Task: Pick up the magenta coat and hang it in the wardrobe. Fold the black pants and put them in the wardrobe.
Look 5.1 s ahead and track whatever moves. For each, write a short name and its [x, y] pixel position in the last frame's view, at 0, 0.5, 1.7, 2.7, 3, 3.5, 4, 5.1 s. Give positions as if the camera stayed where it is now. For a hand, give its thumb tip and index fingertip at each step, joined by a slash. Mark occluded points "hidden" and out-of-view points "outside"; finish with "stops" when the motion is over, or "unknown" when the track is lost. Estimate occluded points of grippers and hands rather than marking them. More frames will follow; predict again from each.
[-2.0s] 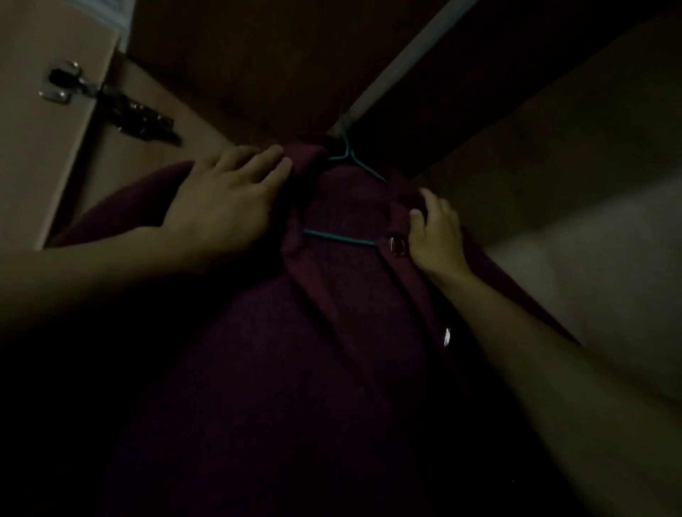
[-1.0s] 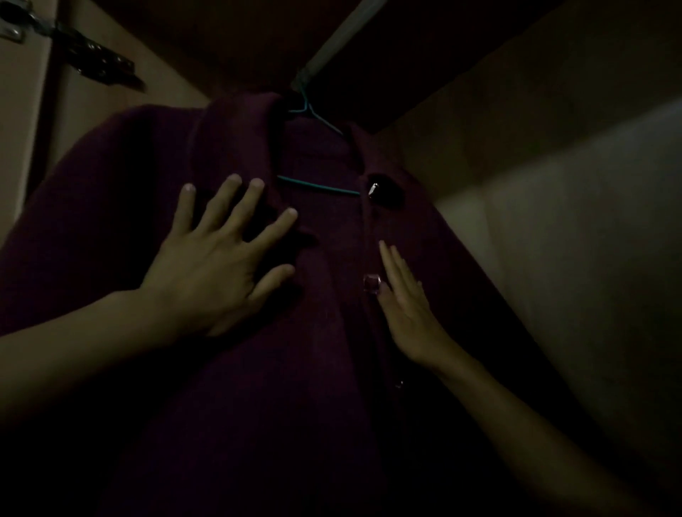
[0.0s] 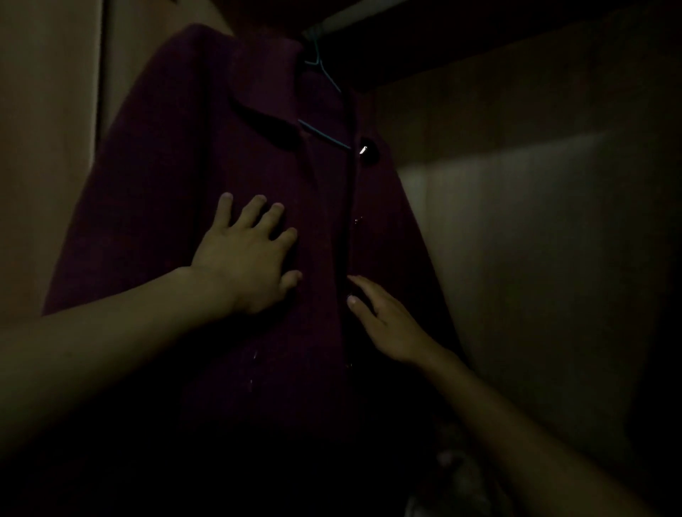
magenta coat on a teal hanger: [261, 272] [145, 308] hidden hidden hidden hidden hidden hidden
left hand: [302, 269]/[295, 221] [323, 339]/[317, 276] unknown
right hand: [348, 294]/[344, 273] [410, 384]/[426, 327] unknown

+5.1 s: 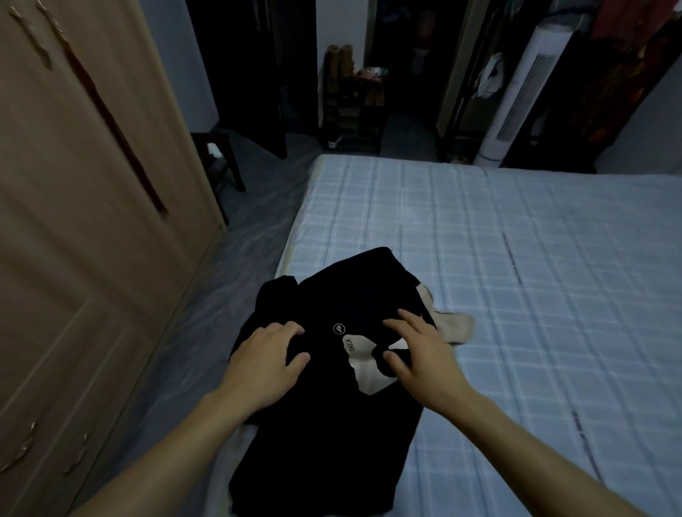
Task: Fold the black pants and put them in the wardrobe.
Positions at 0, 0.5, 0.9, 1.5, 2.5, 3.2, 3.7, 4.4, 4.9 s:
black garment with white patches and PAKA logo: [336, 378] [338, 383] [337, 383] [363, 398] outside outside outside outside outside
left hand: [310, 351]/[306, 329] [312, 338]/[312, 321] [311, 336]/[313, 330] [408, 354]/[410, 343] unknown
right hand: [385, 351]/[386, 317] [363, 342]/[360, 332] [382, 326]/[376, 325] [602, 356]/[597, 363] unknown

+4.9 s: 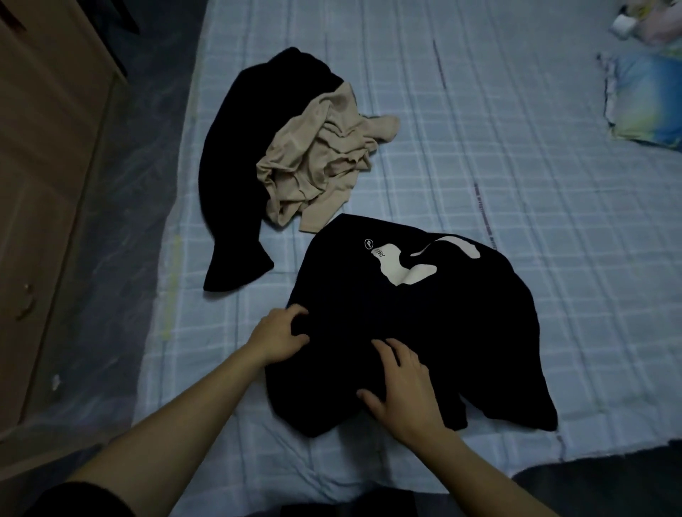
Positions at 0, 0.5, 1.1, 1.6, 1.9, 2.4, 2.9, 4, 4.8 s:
black garment with white patches and PAKA logo: [400, 325] [429, 325] [467, 345] [532, 333] [554, 337] [604, 296] [522, 299] [607, 285] [539, 268]
left hand: [307, 339]/[306, 315] [366, 293]/[373, 287] [663, 248]/outside [525, 341]/[532, 246] [539, 264]/[547, 250] outside unknown
right hand: [357, 386]/[374, 337] [335, 357]/[368, 297] [678, 297]/[661, 282] outside outside outside [678, 352]/outside unknown

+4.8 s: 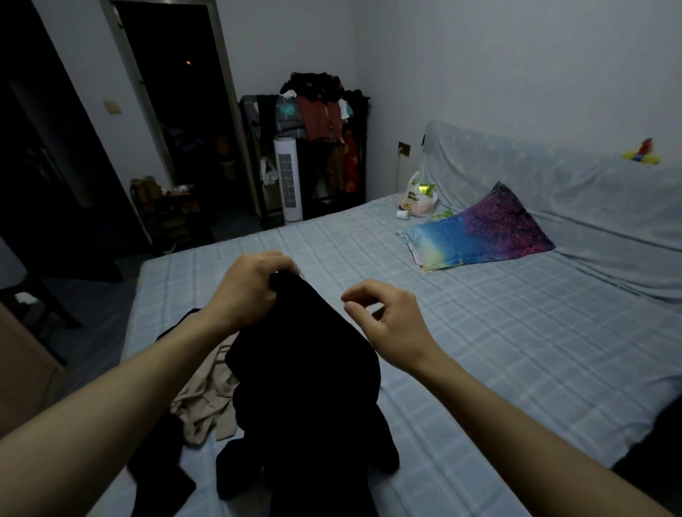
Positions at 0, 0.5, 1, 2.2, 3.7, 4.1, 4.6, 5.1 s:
black garment with white patches and PAKA logo: [309, 400] [295, 406] [320, 401] [306, 410] [281, 427] [247, 407] [283, 378] [328, 372]
left hand: [283, 287]/[296, 282] [247, 308]/[259, 298] [291, 316]/[292, 311] [247, 346]/[266, 330] [227, 312]/[236, 310] [172, 289]/[187, 286] [126, 339]/[151, 304] [170, 283]/[192, 273]
right hand: [346, 305]/[343, 301] [338, 323]/[332, 316] [348, 287]/[345, 284] [347, 290]/[335, 287] [306, 430]/[324, 410] [326, 399]/[311, 389] [390, 219]/[379, 206] [431, 242]/[423, 236]

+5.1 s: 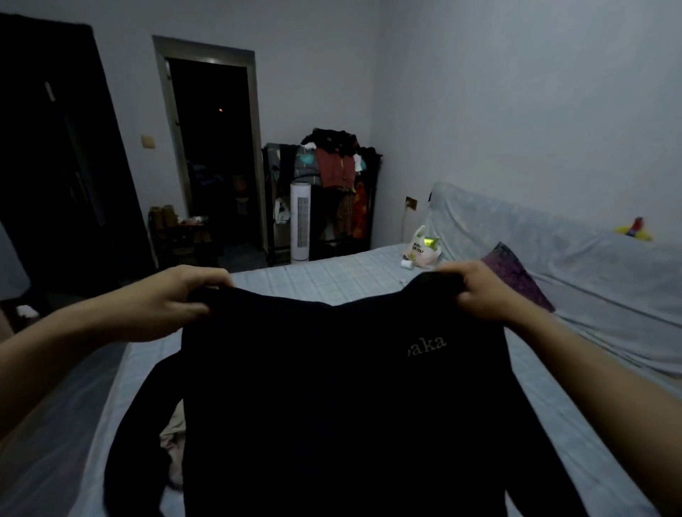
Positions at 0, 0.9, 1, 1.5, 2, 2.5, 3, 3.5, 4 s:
black garment with white patches and PAKA logo: [346, 410] [264, 478] [261, 469] [284, 449] [286, 439] [276, 462] [314, 447] [439, 366] [362, 310]
left hand: [227, 312]/[237, 305] [193, 356]/[213, 348] [181, 359]/[201, 339] [199, 387]/[210, 346] [190, 354]/[202, 349] [183, 395]/[202, 366] [246, 353]/[245, 348] [350, 308]/[338, 308] [292, 257]/[288, 258]
right hand: [444, 295]/[436, 290] [332, 393]/[320, 375] [344, 365]/[329, 352] [368, 312]/[355, 308] [385, 320]/[364, 322] [353, 340]/[361, 342] [399, 337]/[397, 327] [479, 276]/[474, 270] [382, 240]/[389, 239]

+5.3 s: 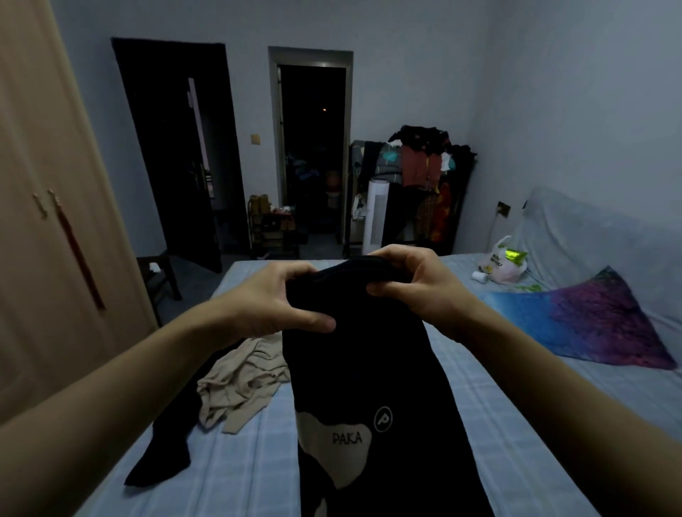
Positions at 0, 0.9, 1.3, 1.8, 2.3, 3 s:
black garment with white patches and PAKA logo: [373, 405] [269, 422] [243, 443] [229, 445] [204, 452] [271, 456]
left hand: [333, 328]/[332, 290] [281, 299]/[290, 262] [175, 306]/[193, 269] [186, 318]/[199, 274] [169, 335]/[179, 294] [226, 326]/[224, 289]
right hand: [370, 288]/[361, 267] [337, 413]/[344, 348] [332, 384]/[338, 367] [327, 423]/[313, 407] [296, 426]/[294, 403] [351, 429]/[360, 414]

